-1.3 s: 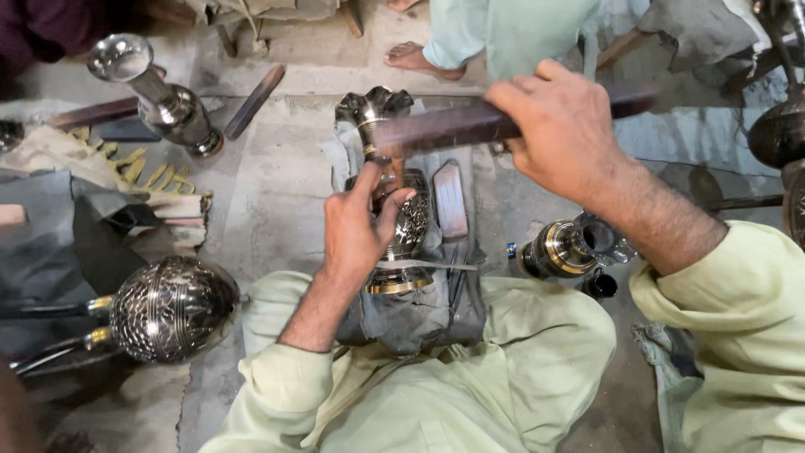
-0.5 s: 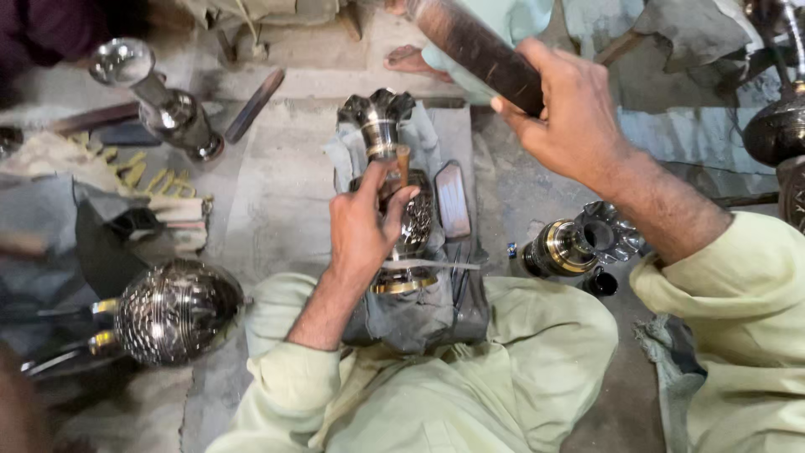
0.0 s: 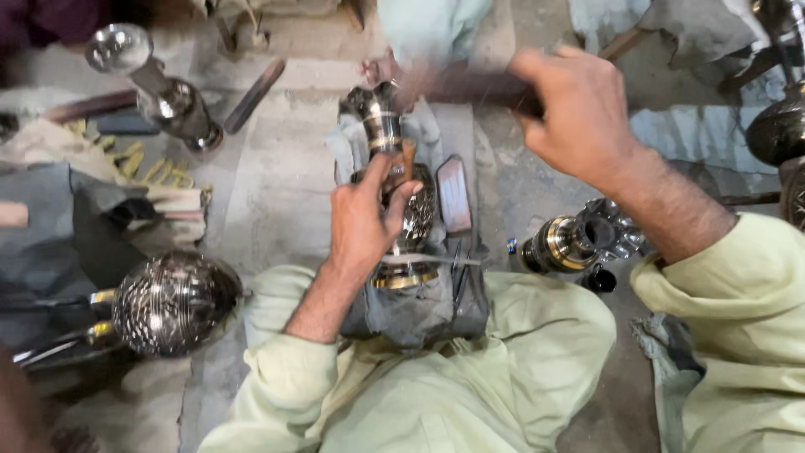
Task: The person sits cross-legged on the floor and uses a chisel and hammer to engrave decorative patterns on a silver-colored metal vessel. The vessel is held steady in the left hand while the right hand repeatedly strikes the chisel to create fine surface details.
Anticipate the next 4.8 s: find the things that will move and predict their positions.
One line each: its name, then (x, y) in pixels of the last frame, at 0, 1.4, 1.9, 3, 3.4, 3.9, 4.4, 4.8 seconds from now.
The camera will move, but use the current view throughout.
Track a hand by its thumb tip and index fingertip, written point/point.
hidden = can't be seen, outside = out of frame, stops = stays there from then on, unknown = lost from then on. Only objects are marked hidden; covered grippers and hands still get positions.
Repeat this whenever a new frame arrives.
dark wooden striking stick: (509, 91) (534, 114) (529, 118) (535, 129) (545, 146) (533, 142) (556, 123) (541, 141)
small orange-brown chisel: (402, 170) (415, 170) (416, 175) (414, 173) (419, 174) (415, 171) (417, 176) (420, 175)
left hand: (417, 184)/(400, 156) (424, 186)/(412, 155) (422, 190)/(408, 159) (418, 188)/(413, 157) (421, 192)/(417, 163) (418, 192)/(411, 159) (416, 193)/(415, 161) (421, 190)/(422, 158)
right hand: (518, 115)/(517, 87) (523, 127)/(521, 104) (523, 134)/(533, 110) (526, 145)/(536, 124) (542, 159)/(539, 134) (526, 159)/(533, 131) (526, 151)/(541, 130) (527, 156)/(541, 134)

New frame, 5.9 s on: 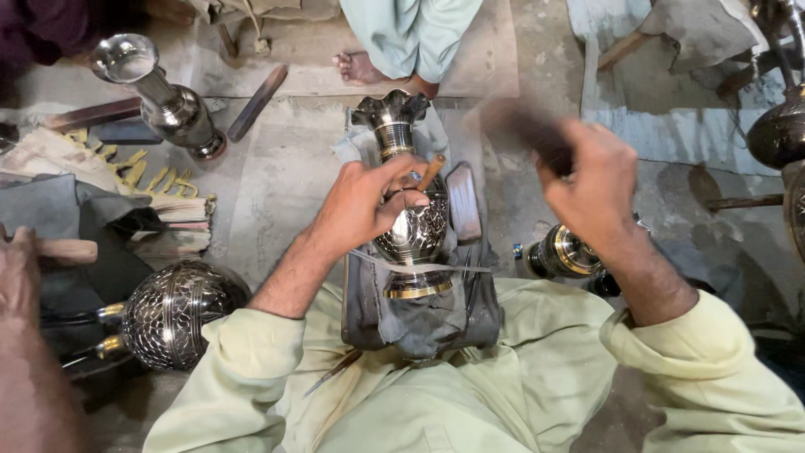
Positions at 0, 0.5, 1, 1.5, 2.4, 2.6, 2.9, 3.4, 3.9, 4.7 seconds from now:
dark wooden striking stick: (556, 151) (558, 133) (558, 145) (549, 166) (512, 264) (561, 236) (550, 228) (588, 224) (553, 227) (569, 243)
small orange-brown chisel: (424, 182) (422, 184) (424, 186) (419, 183) (432, 205) (434, 203) (436, 202) (435, 206) (440, 208) (439, 220)
left hand: (425, 200)/(423, 168) (405, 198)/(421, 168) (414, 200)/(425, 169) (410, 195)/(421, 167) (419, 215)/(438, 189) (413, 209)/(442, 187) (410, 208)/(443, 185) (413, 209)/(443, 188) (406, 213)/(446, 196) (414, 218)/(447, 205)
right hand: (538, 166)/(546, 142) (534, 157)/(549, 139) (546, 167)/(547, 141) (545, 181)/(542, 151) (493, 282)/(494, 257) (529, 253)/(550, 218) (551, 244)/(560, 201) (555, 230)/(575, 203) (557, 240)/(572, 210) (559, 253)/(563, 215)

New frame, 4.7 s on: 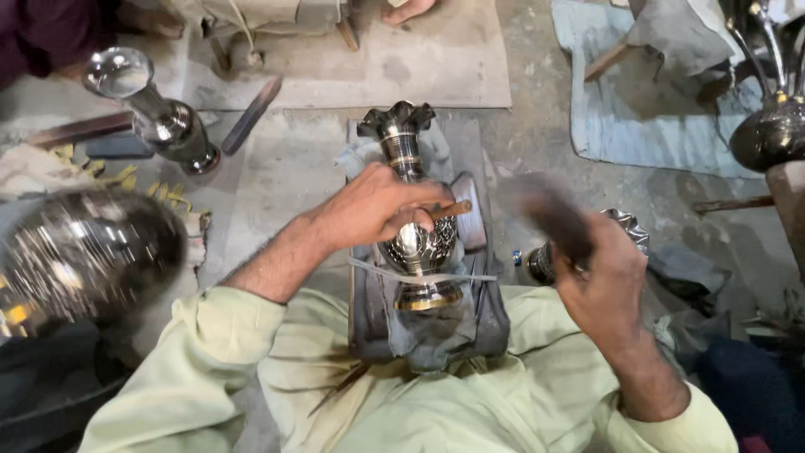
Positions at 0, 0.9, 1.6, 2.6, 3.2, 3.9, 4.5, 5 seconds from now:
dark wooden striking stick: (569, 233) (486, 301) (480, 152) (502, 94) (493, 87) (504, 118) (508, 111) (510, 90)
small orange-brown chisel: (440, 214) (378, 178) (372, 185) (375, 182) (378, 180) (404, 178) (406, 185) (405, 185)
left hand: (416, 213)/(448, 198) (391, 199)/(380, 170) (389, 194)/(367, 177) (390, 193)/(369, 172) (392, 198)/(374, 179) (413, 195)/(403, 166) (416, 192)/(402, 158) (413, 201)/(402, 166)
right hand: (559, 244)/(563, 206) (467, 306)/(466, 291) (477, 170)/(475, 130) (477, 118)/(447, 89) (494, 112)/(466, 74) (501, 137)/(501, 112) (507, 130)/(514, 101) (510, 127)/(513, 100)

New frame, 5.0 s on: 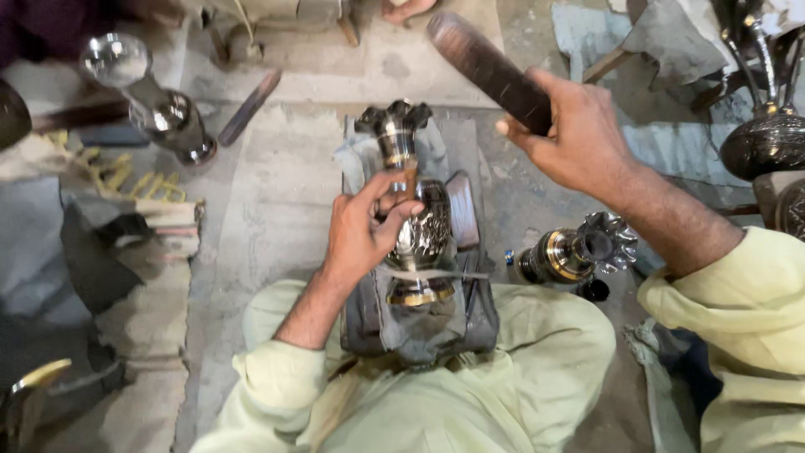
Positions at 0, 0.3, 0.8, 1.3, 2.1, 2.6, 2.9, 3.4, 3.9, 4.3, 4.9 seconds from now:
dark wooden striking stick: (518, 97) (531, 128) (561, 131) (526, 172) (551, 144) (551, 172) (543, 165) (550, 160) (555, 184) (530, 226) (562, 173)
small orange-brown chisel: (410, 187) (411, 188) (409, 192) (435, 193) (433, 188) (438, 188) (437, 191) (434, 197) (430, 198) (428, 188) (429, 186)
left hand: (417, 204)/(407, 169) (418, 207)/(406, 177) (414, 206)/(404, 171) (429, 211)/(435, 177) (429, 205)/(435, 170) (436, 210)/(441, 177) (433, 208)/(438, 175) (418, 211)/(435, 180) (428, 220)/(429, 187) (428, 211)/(431, 176) (428, 208)/(426, 175)
right hand: (517, 135)/(521, 107) (522, 142)/(519, 116) (544, 148)/(525, 123) (517, 193)/(534, 174) (538, 175)/(548, 154) (538, 181)/(546, 161) (536, 178)/(552, 163) (544, 188)/(549, 161) (546, 196)/(549, 173) (509, 252)/(517, 239) (547, 184)/(542, 142)

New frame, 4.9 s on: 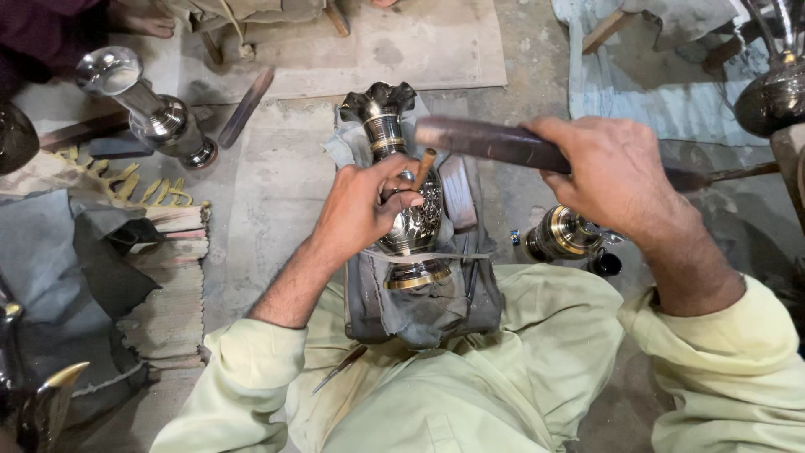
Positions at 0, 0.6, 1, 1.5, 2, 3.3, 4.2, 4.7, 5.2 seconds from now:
dark wooden striking stick: (556, 154) (539, 203) (523, 207) (542, 172) (549, 174) (554, 174) (526, 219) (552, 190) (560, 188)
small orange-brown chisel: (420, 177) (385, 160) (423, 191) (425, 194) (424, 191) (428, 191) (431, 204) stops
left hand: (420, 199)/(416, 166) (400, 180)/(392, 151) (420, 209)/(425, 173) (419, 212)/(419, 183) (425, 213)/(420, 182) (421, 211)/(423, 183) (429, 218)/(435, 186) (425, 212)/(437, 185) (414, 213)/(437, 187)
right hand: (541, 166)/(533, 123) (520, 227)/(521, 208) (510, 232)/(520, 211) (539, 188)/(537, 152) (539, 188)/(539, 156) (550, 188)/(544, 156) (512, 242)/(525, 223) (556, 201)/(565, 175) (548, 204)/(554, 175)

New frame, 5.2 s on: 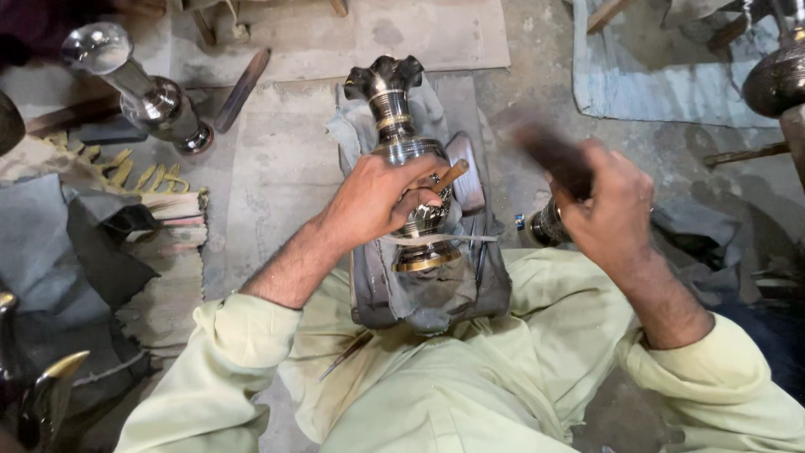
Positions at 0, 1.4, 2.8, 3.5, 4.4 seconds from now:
dark wooden striking stick: (569, 167) (550, 208) (491, 141) (506, 89) (491, 93)
small orange-brown chisel: (441, 184) (395, 176) (368, 198) (370, 204) (377, 199)
left hand: (418, 193)/(441, 167) (403, 193)/(396, 165) (393, 205)/(368, 190) (397, 198)/(377, 195) (397, 201)/(377, 181)
right hand: (556, 184)/(563, 154) (522, 227)/(546, 199) (486, 147)/(481, 124) (487, 125)/(460, 94) (489, 107)/(473, 86)

